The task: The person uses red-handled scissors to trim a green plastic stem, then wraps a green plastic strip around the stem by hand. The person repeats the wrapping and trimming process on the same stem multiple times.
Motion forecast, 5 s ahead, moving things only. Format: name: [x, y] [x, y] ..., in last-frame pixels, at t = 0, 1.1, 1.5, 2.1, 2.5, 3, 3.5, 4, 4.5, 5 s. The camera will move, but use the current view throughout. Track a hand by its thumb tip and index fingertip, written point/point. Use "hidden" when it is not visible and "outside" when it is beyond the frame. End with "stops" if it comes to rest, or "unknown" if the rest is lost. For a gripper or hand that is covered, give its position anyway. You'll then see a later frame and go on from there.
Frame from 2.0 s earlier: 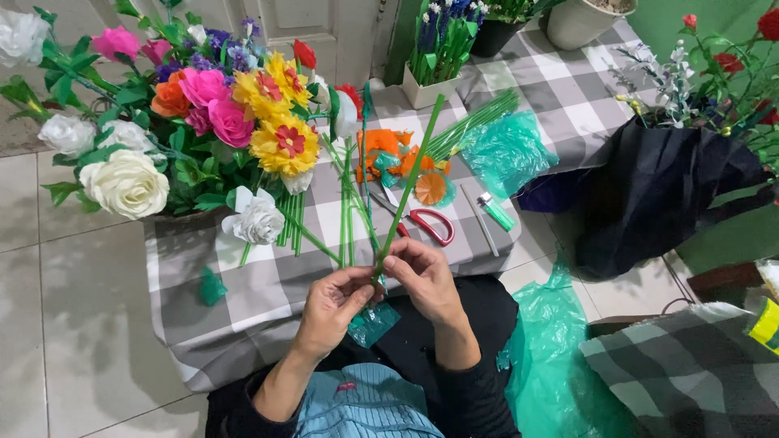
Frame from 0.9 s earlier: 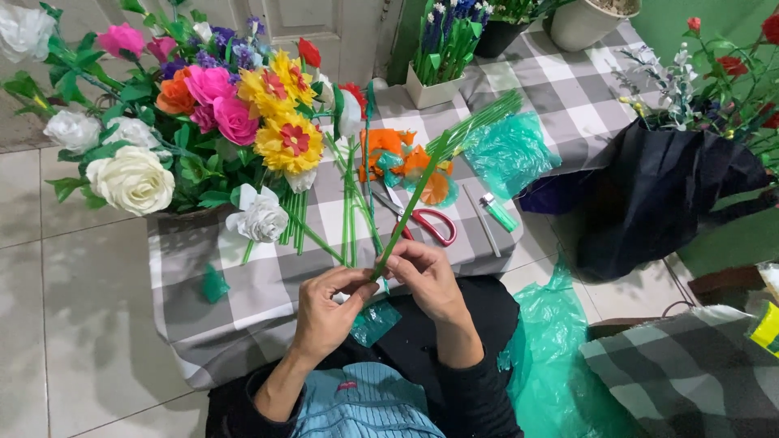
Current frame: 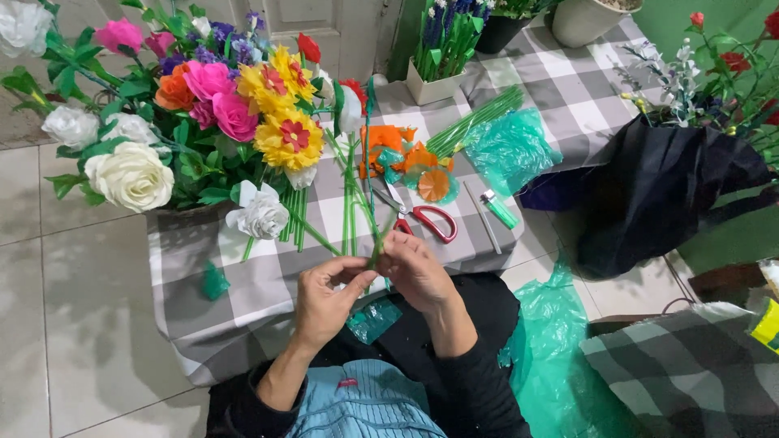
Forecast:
long green plastic stem: [382, 241] [372, 223] [379, 250] [379, 242] [394, 241] [388, 250] [381, 260] stops
left hand: [379, 272]/[370, 264] [379, 275]/[373, 265] [383, 278]/[375, 272] [379, 278]/[375, 274] [381, 293]/[380, 288] [387, 280]/[381, 272] [386, 283]/[376, 275] [388, 280]/[378, 277] [385, 282]/[376, 278] [385, 276]/[376, 271]
right hand: [383, 246]/[381, 252] [374, 283]/[373, 281] [373, 282]/[370, 280] [375, 281]/[376, 267] [390, 256]/[388, 255] [381, 258]/[374, 255] stops

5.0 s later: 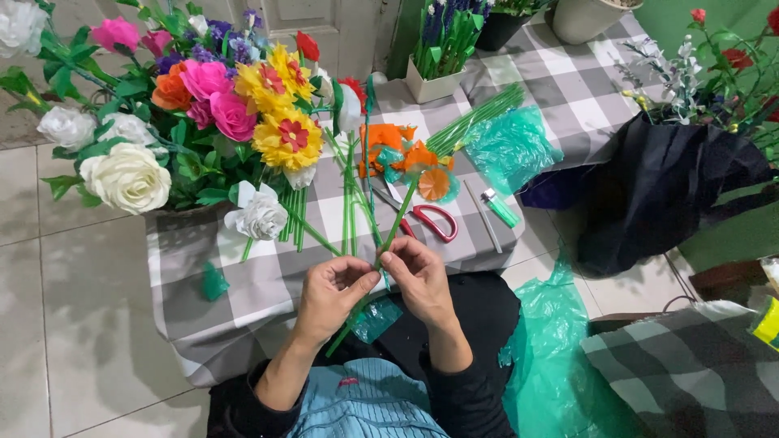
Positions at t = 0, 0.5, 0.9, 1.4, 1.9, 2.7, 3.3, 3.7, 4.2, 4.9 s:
red-handled scissors: [408, 214] [406, 216] [410, 223] [434, 232] [425, 225] [422, 227] [417, 230] [417, 222] [426, 220] [450, 227]
right hand: [382, 253]/[378, 253] [411, 231]/[427, 207] [421, 254]/[436, 229] [408, 264]/[420, 246] [382, 249]/[398, 232] [381, 250]/[394, 234] [376, 258]/[392, 236] [374, 251]/[391, 229] [381, 251]/[398, 230] [397, 248]/[420, 229]

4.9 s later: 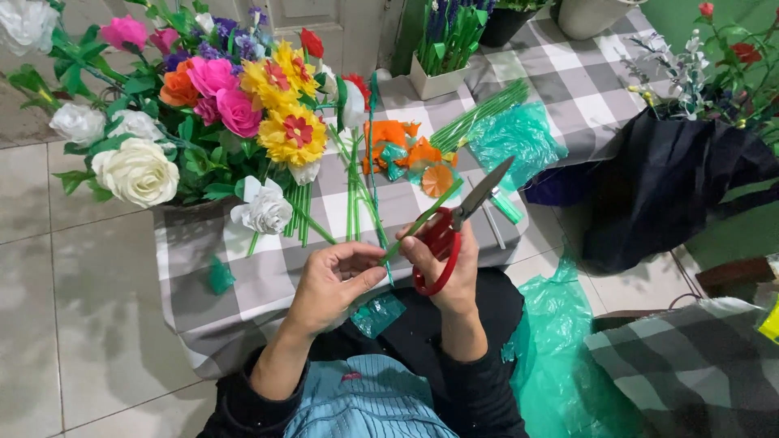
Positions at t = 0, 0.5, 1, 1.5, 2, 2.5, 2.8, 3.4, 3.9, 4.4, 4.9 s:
long green plastic stem: [389, 255] [390, 257] [395, 252] [398, 251] [399, 250] [404, 249] [402, 258] [374, 224] [369, 214] [369, 211] [379, 210]
red-handled scissors: [454, 221] [473, 221] [490, 239] [493, 241] [492, 245] [487, 273] [473, 309] [459, 273] [456, 278] [453, 272] [449, 267]
left hand: [391, 272]/[386, 251] [386, 270]/[384, 253] [380, 257]/[388, 253] [379, 255]/[387, 249] [375, 247]/[387, 238] [400, 275]/[407, 255] [401, 255]/[405, 253] [406, 258]/[400, 263] [386, 243]/[386, 241] [378, 236]/[382, 238] [406, 268]/[401, 251]
right hand: [402, 242]/[424, 223] [422, 229]/[442, 219] [431, 241]/[453, 234] [430, 241]/[454, 239] [429, 238]/[452, 236] [430, 256]/[427, 249] [419, 267]/[451, 269] [417, 299]/[431, 277] [410, 297]/[427, 283] [406, 293]/[423, 278] [400, 283]/[420, 270]

